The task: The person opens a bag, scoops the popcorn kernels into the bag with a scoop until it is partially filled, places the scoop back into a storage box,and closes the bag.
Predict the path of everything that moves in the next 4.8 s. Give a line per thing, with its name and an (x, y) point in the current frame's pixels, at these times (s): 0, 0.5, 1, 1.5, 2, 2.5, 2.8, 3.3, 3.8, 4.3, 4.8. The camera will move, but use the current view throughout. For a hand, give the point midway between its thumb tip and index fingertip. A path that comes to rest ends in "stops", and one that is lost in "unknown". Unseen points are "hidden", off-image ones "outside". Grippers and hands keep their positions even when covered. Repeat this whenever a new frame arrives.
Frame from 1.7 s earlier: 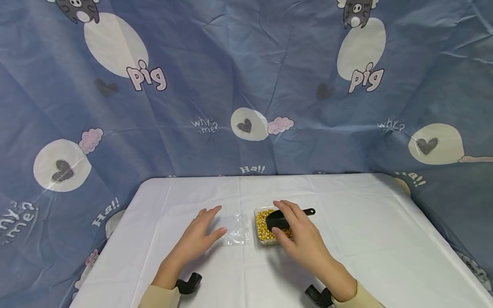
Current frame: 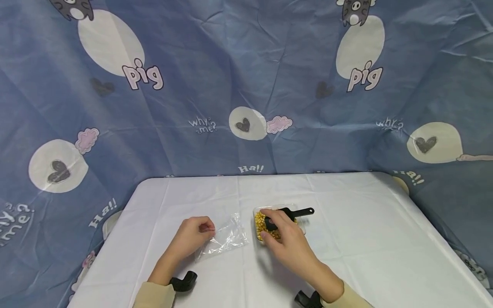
clear plastic zip bag: (224, 237) (221, 232) (222, 228) (224, 224) (228, 226) (230, 226) (233, 227) (237, 226) (235, 225) (238, 225) (238, 233)
left hand: (209, 232) (208, 227) (210, 222) (211, 221) (214, 223) (213, 209) (217, 210) (234, 226) (236, 229) (234, 232) (232, 232)
right hand: (255, 222) (254, 223) (250, 217) (244, 216) (245, 220) (243, 223) (242, 222) (237, 229) (234, 232) stops

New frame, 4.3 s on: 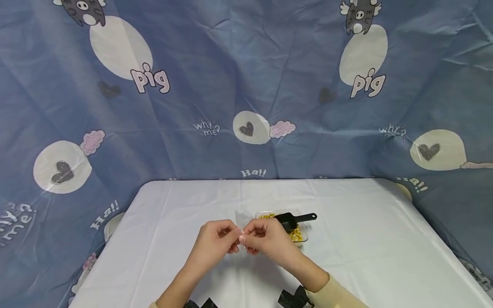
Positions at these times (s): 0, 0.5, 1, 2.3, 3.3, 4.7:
clear plastic zip bag: (243, 227) (242, 235) (243, 236) (245, 236) (245, 236) (242, 234)
left hand: (237, 235) (235, 235) (237, 233) (238, 235) (239, 235) (225, 234)
right hand: (235, 239) (236, 237) (239, 233) (241, 236) (242, 235) (248, 233)

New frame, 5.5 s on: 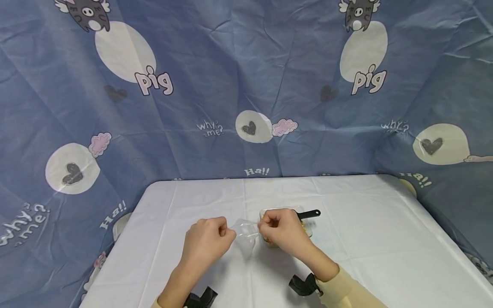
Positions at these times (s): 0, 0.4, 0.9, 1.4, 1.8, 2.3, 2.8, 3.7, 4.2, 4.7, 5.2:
clear plastic zip bag: (246, 236) (245, 233) (250, 230) (251, 229) (251, 229) (248, 231) (246, 229) (239, 227) stops
left hand: (216, 236) (222, 230) (231, 223) (247, 222) (250, 224) (248, 222) (246, 223) (242, 220) stops
right hand: (258, 229) (257, 227) (255, 225) (255, 224) (255, 225) (255, 225) (255, 225) (266, 221) (288, 214) (305, 215) (315, 209)

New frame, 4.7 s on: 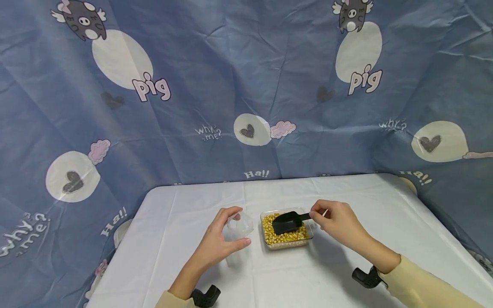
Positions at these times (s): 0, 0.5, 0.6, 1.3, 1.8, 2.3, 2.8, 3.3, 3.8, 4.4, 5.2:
black plastic scoop: (292, 221) (293, 221) (292, 221) (291, 222) (291, 222) (291, 224) (294, 222) (297, 220) (302, 216) (298, 218) (293, 220)
right hand: (305, 216) (315, 210) (315, 210) (309, 211) (306, 218) (306, 218) (309, 214) (312, 209) (313, 206) (310, 208) (306, 214)

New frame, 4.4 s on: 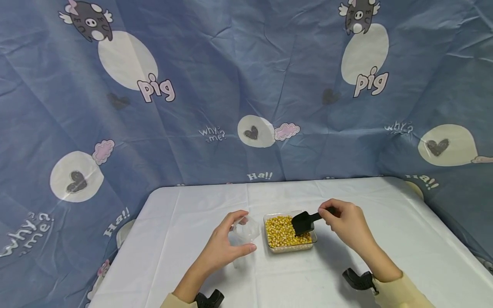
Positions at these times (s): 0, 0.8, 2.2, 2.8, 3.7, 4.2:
black plastic scoop: (306, 222) (300, 223) (295, 224) (297, 223) (287, 221) (279, 221)
right hand: (314, 211) (310, 217) (307, 219) (310, 217) (305, 214) (296, 213)

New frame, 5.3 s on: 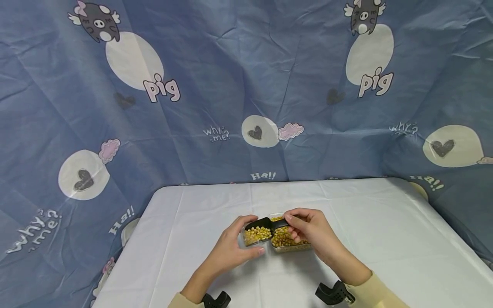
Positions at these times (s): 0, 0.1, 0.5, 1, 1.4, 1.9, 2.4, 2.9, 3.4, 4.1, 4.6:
black plastic scoop: (264, 228) (263, 228) (261, 229) (261, 228) (261, 228) (260, 229) (261, 228) (270, 223) (283, 211) (290, 219) (294, 220)
right hand: (279, 218) (277, 217) (274, 218) (271, 219) (269, 219) (266, 221) (269, 220) (279, 212) (296, 202) (299, 209) (304, 210)

